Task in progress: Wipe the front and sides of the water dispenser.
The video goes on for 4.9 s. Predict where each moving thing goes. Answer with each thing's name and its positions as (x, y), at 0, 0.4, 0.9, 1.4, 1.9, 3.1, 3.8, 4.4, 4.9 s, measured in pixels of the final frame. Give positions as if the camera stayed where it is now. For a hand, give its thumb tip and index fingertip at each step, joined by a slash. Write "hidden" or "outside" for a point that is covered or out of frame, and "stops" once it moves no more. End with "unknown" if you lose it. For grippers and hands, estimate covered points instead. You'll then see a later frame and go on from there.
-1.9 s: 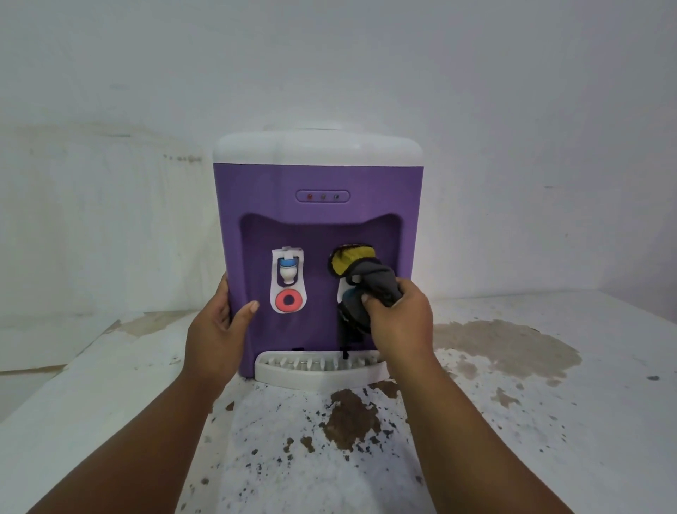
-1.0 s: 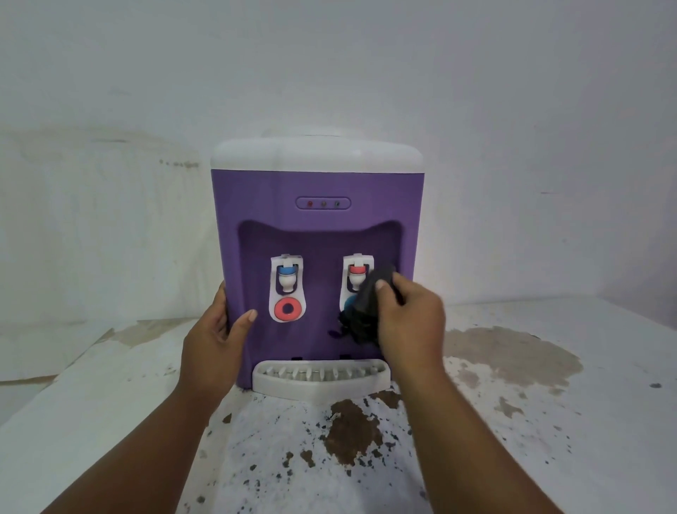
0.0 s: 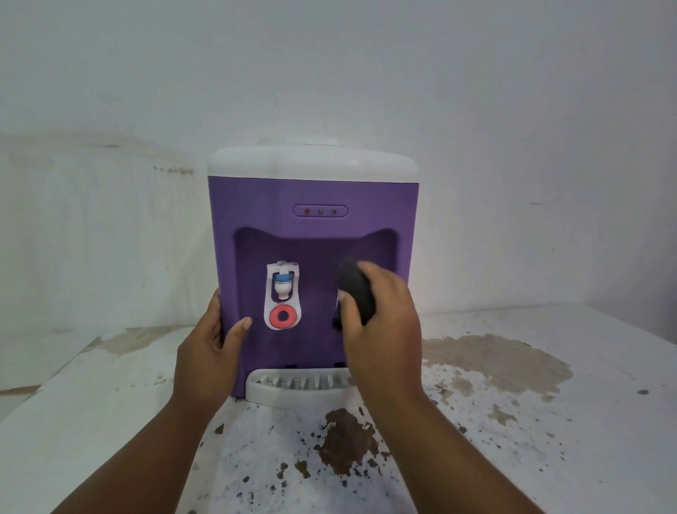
black and yellow cloth: (357, 291) (347, 302) (331, 348) (275, 271) (288, 286) (288, 320) (300, 316) (284, 337) (280, 340)
right hand: (344, 291)/(356, 261) (343, 328)/(338, 293) (336, 349)/(329, 325) (279, 284)/(277, 253) (296, 299)/(292, 255) (281, 326)/(282, 289) (285, 311)/(293, 292) (294, 304)/(294, 285) (272, 302)/(279, 293)

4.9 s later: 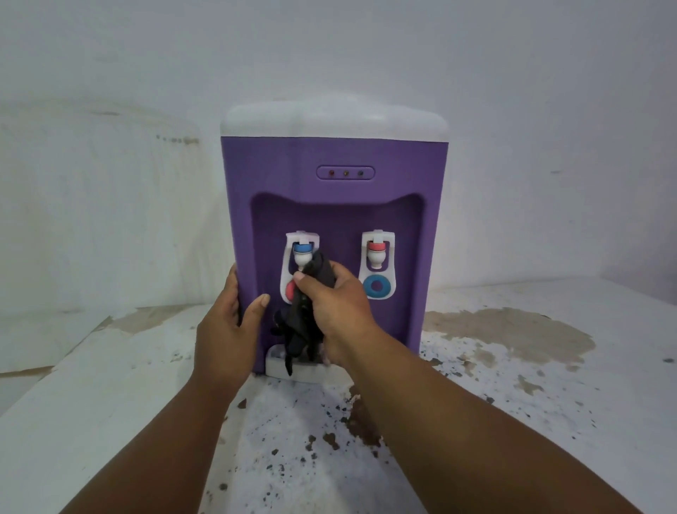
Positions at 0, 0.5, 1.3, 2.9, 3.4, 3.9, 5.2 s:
black and yellow cloth: (303, 313) (352, 379) (327, 276) (274, 325) (261, 214) (271, 201) (249, 283)
left hand: (264, 292)/(244, 258) (265, 291)/(241, 259) (264, 293)/(241, 261) (250, 301)/(242, 268) unknown
right hand: (293, 274)/(299, 265) (339, 317)/(338, 325) (349, 285)/(346, 276) (276, 334)/(272, 301) (223, 249)/(270, 201) (228, 207)/(247, 195) (274, 237)/(279, 240)

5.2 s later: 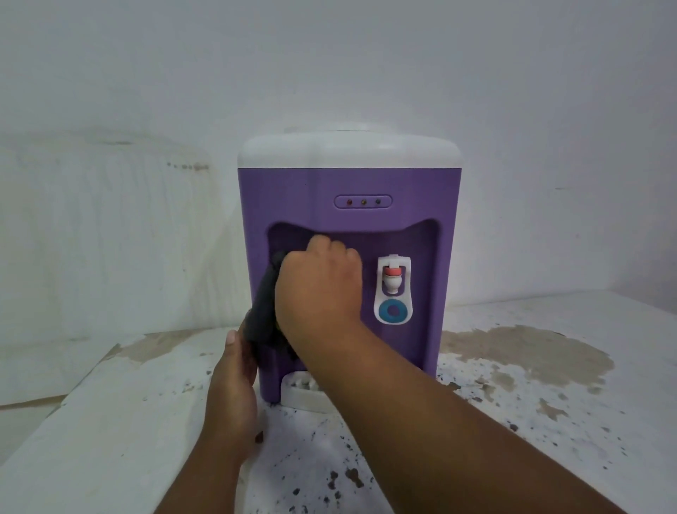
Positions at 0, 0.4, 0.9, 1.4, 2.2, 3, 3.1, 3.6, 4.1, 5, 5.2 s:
black and yellow cloth: (266, 313) (327, 353) (328, 378) (356, 402) (312, 256) (412, 304) (421, 312) (401, 268) (407, 300) (386, 348) (412, 321)
left hand: (230, 333)/(255, 315) (228, 332)/(255, 311) (227, 332)/(257, 314) (228, 332)/(254, 313) (231, 333)/(258, 312) (236, 330)/(260, 313) (242, 329)/(263, 313) (242, 333)/(265, 316) (241, 333)/(264, 318) (242, 332)/(267, 317) (244, 331)/(270, 318)
right hand: (290, 266)/(294, 268) (368, 286)/(359, 298) (327, 307)/(321, 327) (336, 323)/(337, 342) (303, 255)/(308, 255) (466, 266)/(445, 252) (476, 261)/(456, 246) (408, 262)/(396, 241) (401, 249)/(391, 259) (401, 317)/(379, 317) (433, 295)/(418, 289)

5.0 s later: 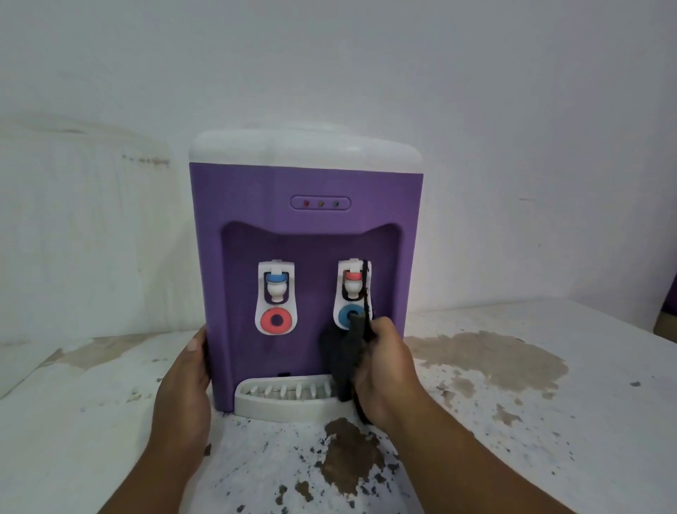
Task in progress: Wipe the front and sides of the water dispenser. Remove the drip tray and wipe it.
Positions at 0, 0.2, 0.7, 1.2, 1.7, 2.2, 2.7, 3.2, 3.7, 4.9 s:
black and yellow cloth: (346, 355) (371, 327) (404, 294) (400, 388) (383, 322) (357, 332) (403, 373) (464, 375) (458, 383) (314, 387)
white drip tray: (303, 397) (303, 397) (303, 397) (303, 397) (303, 397) (303, 397) (303, 397) (323, 403) (330, 455) (298, 461)
left hand: (192, 337)/(219, 322) (195, 336)/(223, 323) (190, 336)/(219, 322) (192, 338)/(219, 324) (192, 339)/(221, 325) (193, 338)/(220, 327) (280, 377)/(274, 381) (306, 413)/(307, 349) (287, 472)/(303, 386) (173, 420)/(178, 381)
right hand: (362, 323)/(340, 323) (393, 300)/(377, 294) (454, 260)/(449, 243) (381, 366)/(389, 325) (428, 253)/(412, 264) (361, 289)/(372, 265) (422, 343)/(420, 335) (499, 345)/(497, 324) (458, 343)/(458, 325) (252, 382)/(250, 390)

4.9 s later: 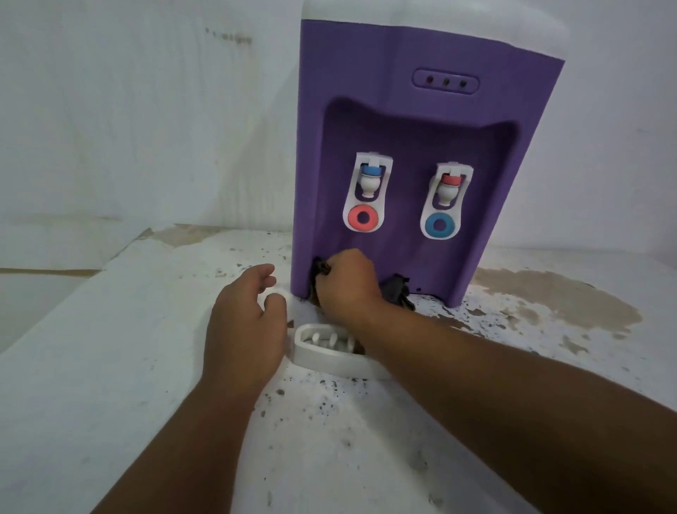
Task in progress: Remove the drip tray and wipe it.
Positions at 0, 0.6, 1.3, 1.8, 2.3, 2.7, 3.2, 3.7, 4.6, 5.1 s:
black and yellow cloth: (387, 289) (323, 300) (557, 280) (473, 330) (423, 383) (523, 369) (516, 391) (521, 382) (499, 359) (505, 366)
white drip tray: (349, 352) (349, 352) (349, 352) (349, 352) (349, 352) (349, 352) (369, 346) stops
left hand: (267, 292)/(269, 261) (275, 301)/(279, 271) (359, 355)/(339, 295) (432, 345)/(443, 323) (389, 341)/(404, 306) (373, 335)/(355, 273) (344, 360)/(333, 301) (343, 362)/(338, 308) (346, 361)/(337, 337) (349, 373)/(340, 330)
right hand: (328, 276)/(326, 283) (338, 287)/(322, 295) (598, 227)/(587, 214) (537, 269)/(529, 260) (408, 383)/(415, 321) (604, 273)/(560, 268) (409, 341)/(394, 340) (404, 346)/(389, 333) (392, 345)/(386, 347) (398, 358)/(390, 360)

